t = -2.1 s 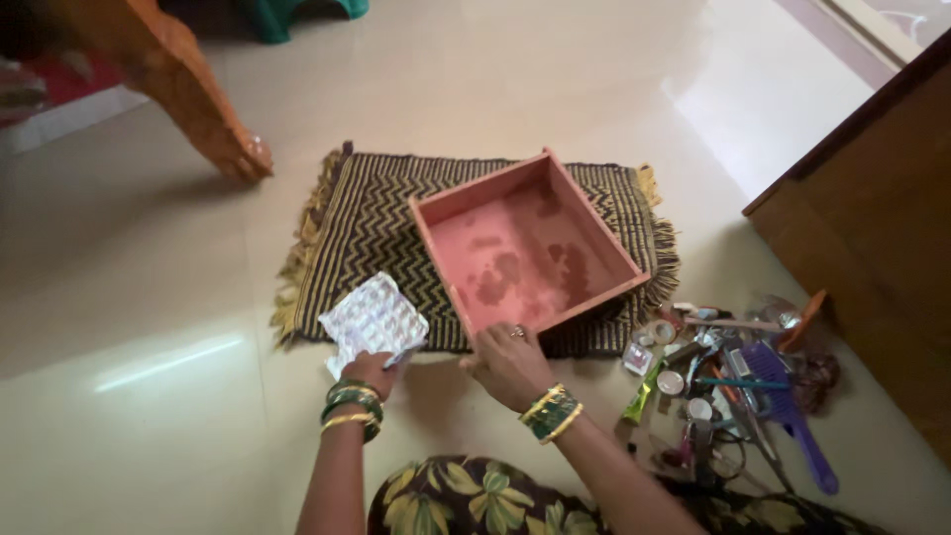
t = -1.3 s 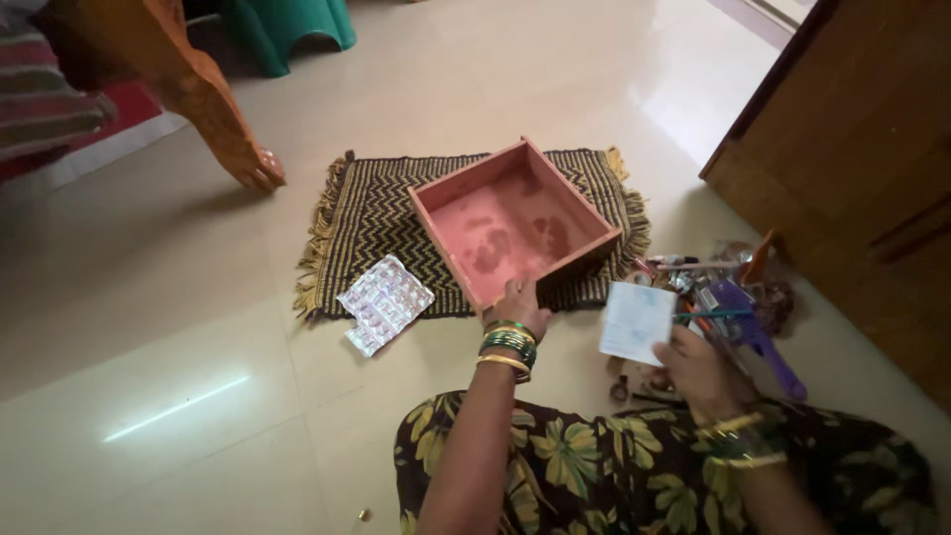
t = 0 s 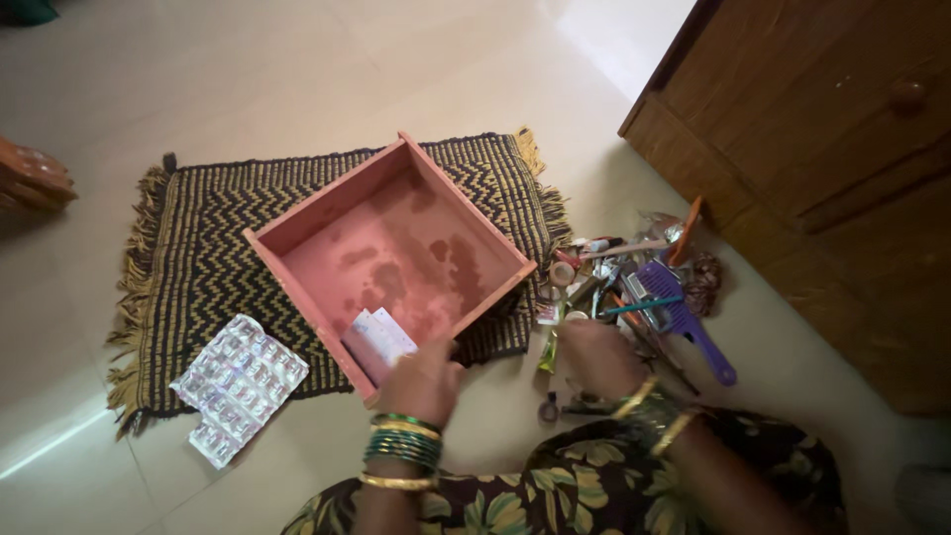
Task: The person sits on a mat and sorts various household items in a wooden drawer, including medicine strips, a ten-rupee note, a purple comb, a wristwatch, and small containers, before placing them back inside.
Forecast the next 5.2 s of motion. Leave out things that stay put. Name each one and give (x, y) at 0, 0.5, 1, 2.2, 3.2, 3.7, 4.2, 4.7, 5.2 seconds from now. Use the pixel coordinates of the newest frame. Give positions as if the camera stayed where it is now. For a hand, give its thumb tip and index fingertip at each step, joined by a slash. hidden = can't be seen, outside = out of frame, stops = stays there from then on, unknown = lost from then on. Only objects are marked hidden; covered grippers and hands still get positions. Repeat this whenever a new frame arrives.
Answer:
small round cream container: hidden hidden hidden (396, 310) (432, 211) stops
small red tin with white lid: (600, 352) (600, 352) (600, 352) (592, 312) (568, 314) (583, 305) (592, 297) (568, 303) (560, 309)
left hand: (454, 368)/(448, 350) (530, 355)/(536, 353) (533, 319)/(534, 318) (505, 299)/(507, 294) (564, 328)/(568, 313) (543, 316)/(558, 299) (534, 311)/(549, 301) (552, 322)/(559, 308) (554, 330)/(553, 310)
right hand: (563, 343)/(557, 334) (579, 326)/(572, 307) (615, 332)/(615, 332) (608, 313)/(598, 300) (573, 341)/(569, 310) (592, 329)/(583, 302) (605, 313)/(587, 293) (572, 330)/(565, 305) (569, 334)/(563, 312)

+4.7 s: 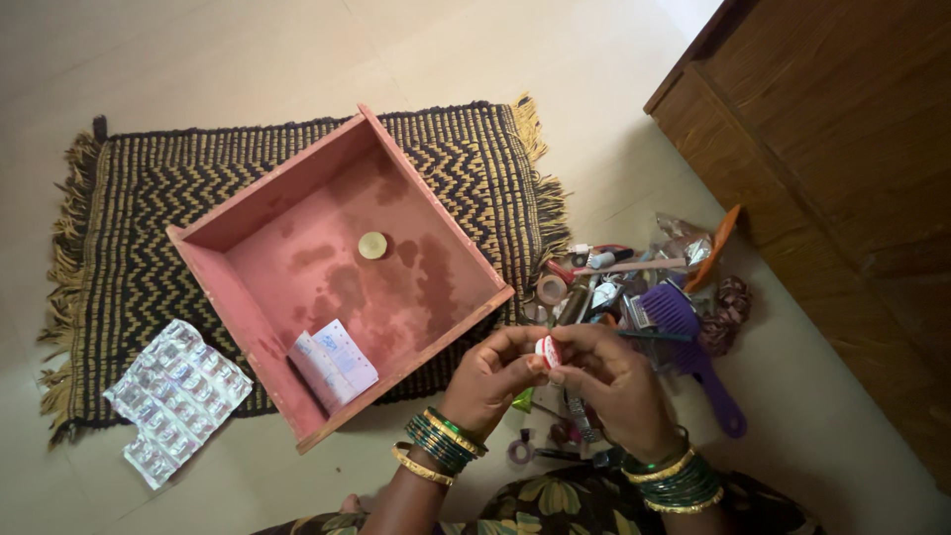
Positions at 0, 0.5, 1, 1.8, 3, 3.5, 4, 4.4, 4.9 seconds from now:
small red tin with white lid: (550, 352) (541, 358) (625, 234) (586, 143) stops
left hand: (534, 358)/(545, 336) (537, 364)/(539, 336) (491, 315)/(494, 310) (467, 343)/(450, 342) (463, 325)/(453, 322) (465, 328)/(452, 326) stops
right hand: (557, 372)/(551, 338) (554, 373)/(549, 343) (627, 240)/(630, 236) (567, 305)/(571, 286) (607, 305)/(588, 270) (607, 299)/(593, 263) (608, 294)/(597, 258) (603, 302)/(597, 259) (607, 295)/(597, 263)

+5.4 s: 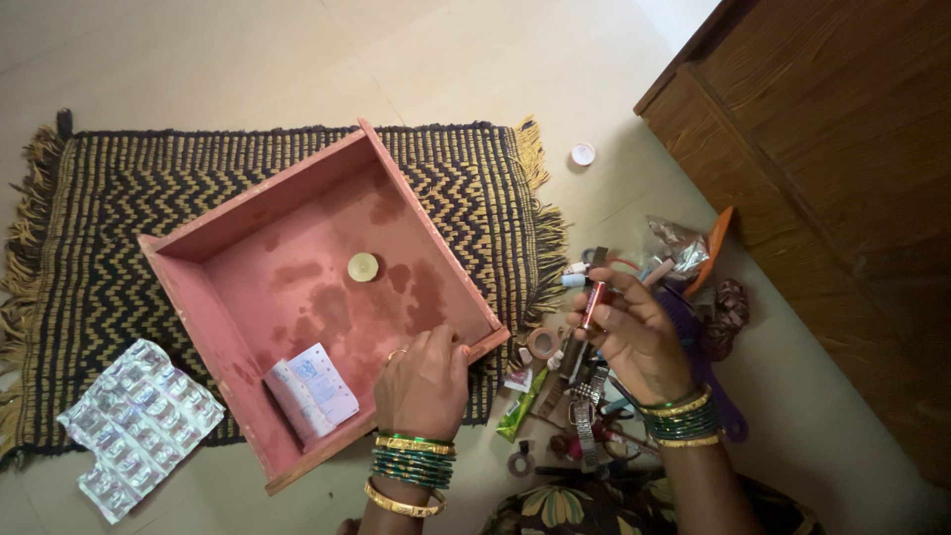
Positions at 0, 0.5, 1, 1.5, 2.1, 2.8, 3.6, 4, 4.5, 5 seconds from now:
red battery: (594, 303) (595, 303) (593, 302) (580, 300) (551, 323) (492, 370) (481, 362) (582, 291) (611, 244) (625, 170)
left hand: (463, 348)/(450, 342) (463, 348)/(450, 340) (463, 349)/(452, 342) (465, 347)/(454, 342) (488, 340)/(490, 337) (495, 345)/(504, 345) (498, 349)/(497, 347) (460, 328)/(466, 327) stops
right hand: (603, 311)/(594, 277) (611, 304)/(601, 273) (610, 302)/(599, 274) (585, 310)/(584, 275) (574, 310)/(560, 297) (528, 338)/(516, 324) (510, 355)/(507, 347) (595, 294)/(598, 287) (626, 272)/(624, 245) (545, 347)/(546, 334)

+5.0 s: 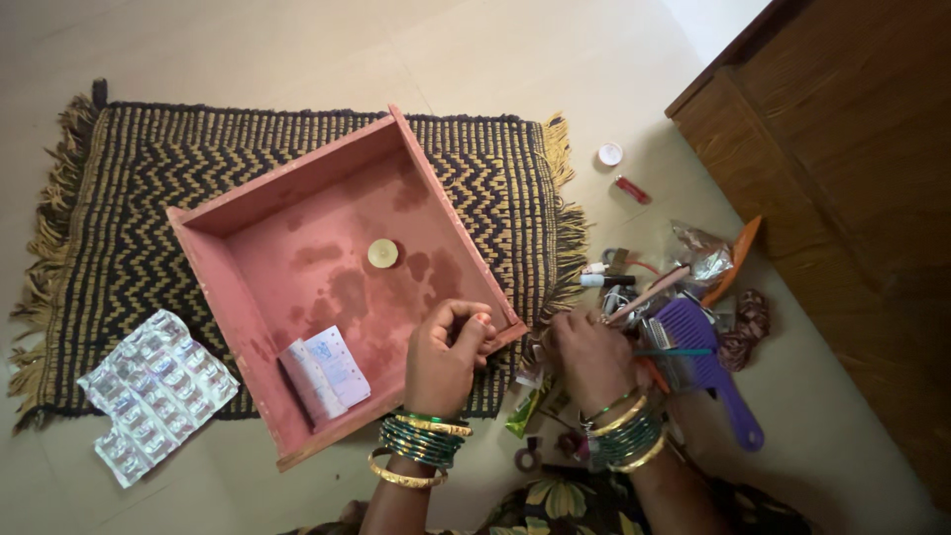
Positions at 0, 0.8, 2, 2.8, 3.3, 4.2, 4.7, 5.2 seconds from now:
orange packet: (737, 257) (737, 257) (769, 254) (392, 318) (390, 342) stops
silver foil pouch: (703, 254) (703, 254) (703, 254) (703, 259) (599, 309) (360, 222) (367, 217) (409, 263)
brown patterned scrunchie: (747, 325) (747, 325) hidden hidden hidden (720, 319) (724, 329) hidden
left hand: (482, 317)/(487, 315) (498, 326)/(513, 326) (488, 329)/(495, 327) (393, 325)/(356, 291) (517, 341)/(499, 290) (356, 284)/(325, 263) (362, 218)/(350, 224) (360, 279)/(342, 282)
right hand: (560, 341)/(561, 328) (606, 293)/(614, 261) (784, 282)/(780, 278) (720, 293)/(737, 271) (683, 313)/(674, 294) (746, 275)/(742, 272) (742, 284)/(737, 283) (680, 287)/(672, 272)

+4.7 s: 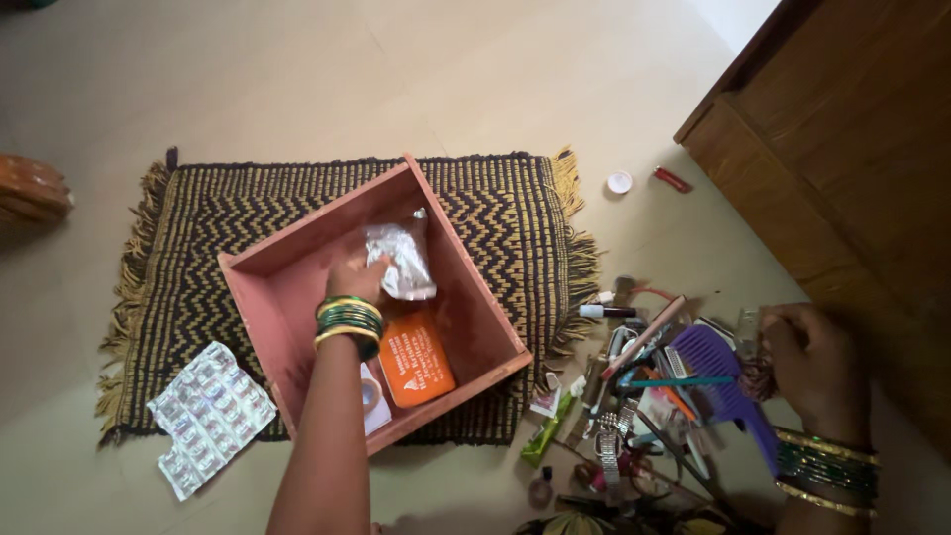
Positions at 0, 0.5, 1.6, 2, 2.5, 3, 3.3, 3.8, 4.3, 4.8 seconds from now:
silver foil pouch: (400, 259) (438, 302) stops
brown patterned scrunchie: (758, 369) hidden (766, 347) stops
long pink cosmetic pencils: (645, 336) (645, 336) (498, 360) (449, 368) (452, 339) (464, 359) stops
orange pen: (678, 403) (678, 403) (678, 403) (678, 403) (678, 403) (678, 403) (678, 403) (506, 449) (459, 437) (478, 466)
left hand: (394, 260)/(384, 266) (390, 318)/(374, 321) (404, 461)/(402, 451) (277, 437)/(282, 426) (241, 435)/(236, 424) (322, 418)/(324, 405) (345, 419)/(352, 406) (513, 498)/(531, 494) (458, 447)/(473, 436) (473, 467)/(493, 455)
right hand: (772, 322)/(768, 321) (702, 325)/(693, 311) (674, 457)/(670, 422) (465, 415)/(467, 382) (452, 377)/(484, 346) (679, 396)/(682, 400) (682, 414)/(686, 411) outside/(585, 519) (705, 466)/(714, 455) outside/(512, 533)

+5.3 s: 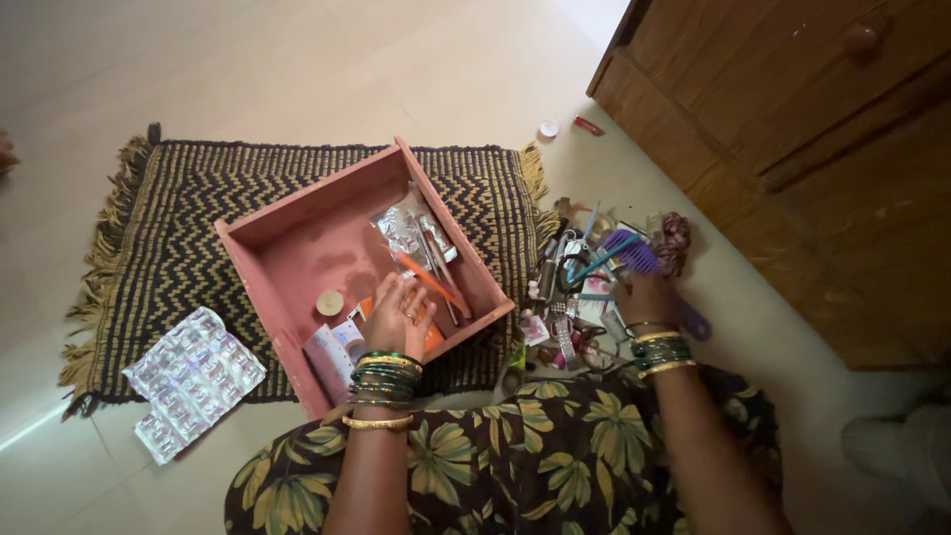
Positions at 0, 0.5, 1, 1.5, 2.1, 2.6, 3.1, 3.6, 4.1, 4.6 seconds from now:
orange pen: (431, 282) (389, 274) (389, 274) (389, 274) (389, 274) (389, 274) (389, 274) (389, 274) hidden hidden
slim grey-blue metal tool: hidden (593, 329) (431, 268) (442, 279) (439, 262) (442, 258) (439, 256) (434, 261) (439, 291) (444, 285)
teal pencil: (606, 257) (606, 257) (606, 257) (605, 246) (627, 245) (823, 254) hidden hidden hidden hidden
light blue eyebrow razor: hidden hidden hidden hidden hidden hidden hidden (573, 258) (378, 267) (397, 279)
teal eyebrow razor: hidden hidden hidden hidden hidden hidden (590, 199) (619, 202) (478, 257) (351, 287)
left hand: (397, 284)/(399, 273) (545, 339)/(543, 314) (426, 313)/(428, 296) (428, 288)/(427, 276) (434, 284)/(437, 279) (440, 282)/(441, 279) (434, 284)/(435, 281) (469, 275)/(479, 265) (401, 306)/(412, 303) (406, 294)/(398, 286)
right hand: (617, 288)/(624, 288) (638, 339)/(636, 332) (657, 258)/(653, 257) (597, 261)/(600, 266) (618, 256)/(612, 243) (783, 252)/(797, 236) (584, 209)/(598, 210) (605, 225)/(601, 223) (500, 286)/(490, 261) (478, 272)/(478, 256)

